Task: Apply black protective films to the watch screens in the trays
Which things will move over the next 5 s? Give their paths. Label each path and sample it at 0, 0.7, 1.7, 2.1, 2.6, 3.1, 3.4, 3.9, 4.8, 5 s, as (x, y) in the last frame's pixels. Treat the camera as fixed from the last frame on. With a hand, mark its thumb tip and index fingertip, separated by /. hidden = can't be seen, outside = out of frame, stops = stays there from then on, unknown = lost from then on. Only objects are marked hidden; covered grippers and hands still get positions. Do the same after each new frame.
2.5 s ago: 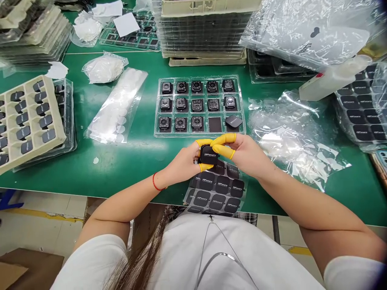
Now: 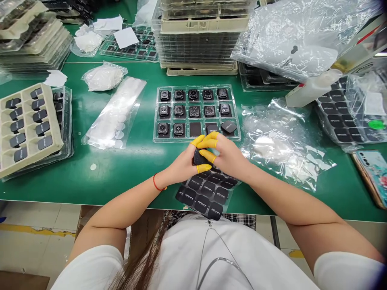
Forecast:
black smartwatch body: (200, 157) (202, 157) (200, 153) (203, 155) (198, 148) (192, 143) (204, 152) stops
sheet of black protective films: (207, 192) (214, 192) (207, 189) (209, 189) (206, 182) (207, 179) (208, 188) stops
small white wiping cloth: hidden hidden (196, 155) (203, 133) hidden hidden hidden hidden (215, 151) hidden
black protective film with logo: hidden hidden hidden hidden hidden (206, 145) (205, 152) stops
left hand: (212, 168)/(205, 137) (209, 171)/(210, 150) (208, 166)/(207, 147) (209, 166)/(208, 146) (205, 157)/(201, 136) (203, 152)/(196, 136) (207, 162)/(206, 143) (206, 163)/(206, 144) (207, 164)/(206, 144) (206, 162)/(203, 140)

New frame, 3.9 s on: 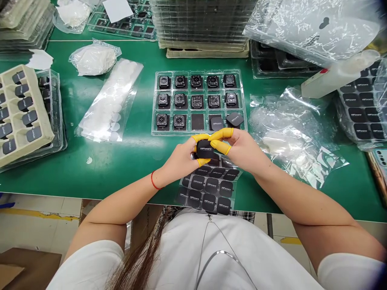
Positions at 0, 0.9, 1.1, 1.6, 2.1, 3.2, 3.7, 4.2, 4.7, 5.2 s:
black smartwatch body: (205, 149) (205, 148) (207, 147) (202, 133) (197, 121) stops
black smartwatch body: (180, 122) (180, 122) (180, 122) (176, 123) (190, 142) (200, 145) (197, 143) (202, 146) (201, 145) (203, 151)
sheet of black protective films: (210, 187) (208, 188) (211, 189) (209, 192) (207, 186) (204, 185) (203, 184) (204, 187) (202, 185) (198, 191)
small white wiping cloth: hidden (218, 147) hidden hidden hidden (215, 143) (214, 143) (214, 141) (209, 137) (190, 162)
left hand: (208, 159)/(209, 138) (209, 160)/(209, 139) (208, 158)/(206, 134) (204, 168)/(215, 156) (207, 144)/(203, 132) (207, 153)/(202, 136) (205, 150)/(199, 134) (208, 158)/(205, 140) (208, 158)/(207, 137) (211, 167)/(212, 150)
right hand: (210, 143)/(208, 142) (205, 150)/(204, 134) (203, 140)/(199, 129) (182, 122)/(184, 119) (205, 137)/(196, 133) unknown

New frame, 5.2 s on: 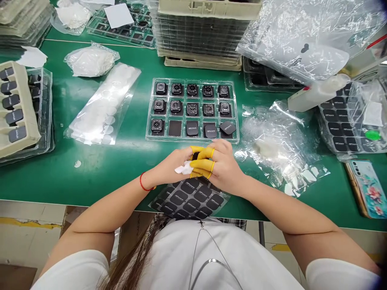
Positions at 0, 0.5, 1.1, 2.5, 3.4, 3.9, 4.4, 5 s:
black smartwatch body: (197, 158) (201, 161) (198, 159) (185, 138) (200, 157) (201, 152) (175, 127) (175, 127)
black smartwatch body: (176, 107) (176, 107) (176, 107) (176, 107) (176, 107) (176, 107) (177, 108) (185, 124)
sheet of black protective films: (190, 198) (199, 198) (194, 197) (210, 173) (203, 198) (203, 198) (199, 192) (197, 174)
small white wiping cloth: (184, 168) (202, 136) (191, 145) (201, 136) (199, 134) (198, 132) (201, 142) (198, 136)
black protective film with logo: hidden hidden hidden (228, 142) (200, 157) (201, 152) hidden hidden
left hand: (204, 174)/(205, 157) (206, 175)/(208, 153) (206, 171)/(206, 151) (198, 147)/(189, 130) (205, 169)/(205, 148) (203, 165)/(200, 146) (197, 160)/(200, 150) (192, 145)/(182, 123)
right hand: (196, 161)/(193, 162) (212, 139)/(212, 140) (202, 146)/(199, 147) (230, 134)/(227, 134) (203, 151)/(200, 151) (196, 154)/(193, 139) (176, 113)/(174, 110) (186, 114)/(179, 112)

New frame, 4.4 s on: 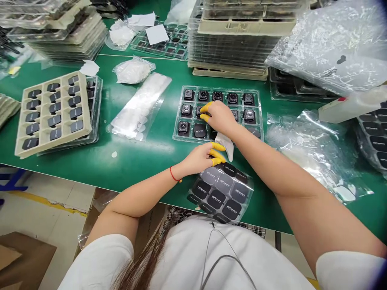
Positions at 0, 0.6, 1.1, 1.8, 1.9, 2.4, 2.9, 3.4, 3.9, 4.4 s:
black smartwatch body: (202, 112) (210, 127) (222, 156) (216, 155) (219, 156) (212, 143) (210, 140) (211, 145) (221, 159) (221, 159)
sheet of black protective films: (221, 192) (220, 175) (224, 193) (224, 194) (224, 191) (227, 177) (231, 173) (231, 177) (224, 190) (225, 190)
small white wiping cloth: (226, 145) (223, 139) (226, 139) (212, 156) (221, 141) (227, 134) (227, 133) (225, 136) stops
black protective film with logo: hidden hidden hidden hidden hidden hidden hidden (240, 145) (225, 158) (224, 158)
left hand: (220, 162)/(224, 152) (217, 147)/(207, 126) (229, 168)/(228, 150) (226, 165)/(226, 151) (226, 163)/(224, 149) (227, 153)/(217, 133) (227, 149)/(215, 129) (225, 154)/(218, 137) (228, 168)/(229, 148) (227, 168)/(229, 149)
right hand: (201, 117)/(199, 114) (213, 118)/(205, 116) (297, 140)/(300, 132) (221, 155)/(214, 155) (221, 152)/(214, 153) (232, 145)/(228, 140) (239, 144)/(236, 142) (246, 142)/(244, 144) (230, 150)/(229, 152) (230, 149)/(229, 152)

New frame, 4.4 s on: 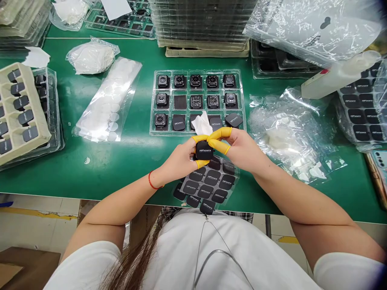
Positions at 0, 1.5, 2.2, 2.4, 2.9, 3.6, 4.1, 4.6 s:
black smartwatch body: (204, 151) (180, 102) stops
black smartwatch body: (196, 101) (199, 101) (205, 143) (205, 148) (200, 143) (203, 146) (195, 140) (186, 131)
sheet of black protective films: (207, 184) (208, 178) (206, 182) (206, 184) (206, 179) (208, 183) (207, 188) (206, 164)
small white wiping cloth: (202, 124) (202, 130) (199, 125) (198, 125) (204, 125) (209, 125) (198, 154) (209, 133)
left hand: (209, 161)/(210, 140) (199, 150)/(207, 139) (211, 155)/(203, 128) (212, 159)/(206, 125) (210, 155)/(206, 135) (212, 159)/(207, 138) (211, 162)/(208, 141) (199, 146)/(188, 115)
right hand: (208, 141)/(208, 144) (195, 110)/(202, 97) (205, 146)/(202, 134) (202, 148)/(200, 137) (226, 121)/(221, 119) (210, 132)/(208, 132) (202, 146)/(199, 144) (222, 142)/(217, 131)

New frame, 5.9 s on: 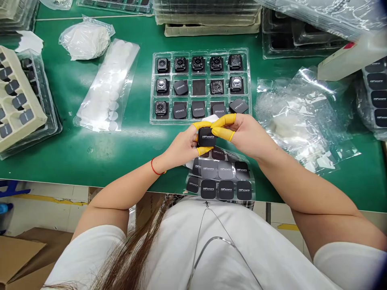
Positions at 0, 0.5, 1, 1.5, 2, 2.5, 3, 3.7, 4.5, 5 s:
black smartwatch body: (206, 137) (206, 137) (210, 86) (199, 87) stops
black smartwatch body: (217, 87) (217, 87) (217, 87) (217, 87) (205, 136) (205, 142) (204, 136) (204, 139) (200, 143) (201, 142)
sheet of black protective films: (220, 175) (220, 176) (214, 168) (213, 168) (215, 175) (220, 178) (221, 175) (218, 176) (215, 180) (215, 176)
small white wiping cloth: (210, 118) (210, 119) (213, 124) (213, 125) (211, 124) (208, 124) (218, 122) (204, 132) (202, 134) (203, 125)
black protective film with logo: (207, 137) (206, 137) (210, 86) hidden hidden hidden hidden hidden hidden hidden
left hand: (211, 150)/(211, 127) (211, 149)/(211, 126) (208, 143)/(203, 117) (203, 140)/(205, 122) (214, 146)/(209, 122) (218, 153)/(209, 121) (215, 149)/(210, 127) (215, 152)/(212, 129) (213, 152)/(212, 129) (209, 147)/(209, 129)
right hand: (210, 131)/(210, 132) (211, 131)/(209, 133) (208, 81)/(206, 76) (214, 94)/(214, 83) (210, 132)/(207, 127) (208, 140)/(203, 141) (253, 99)/(254, 93) (205, 142)/(199, 142) (202, 138)/(198, 139) (204, 134)/(198, 136)

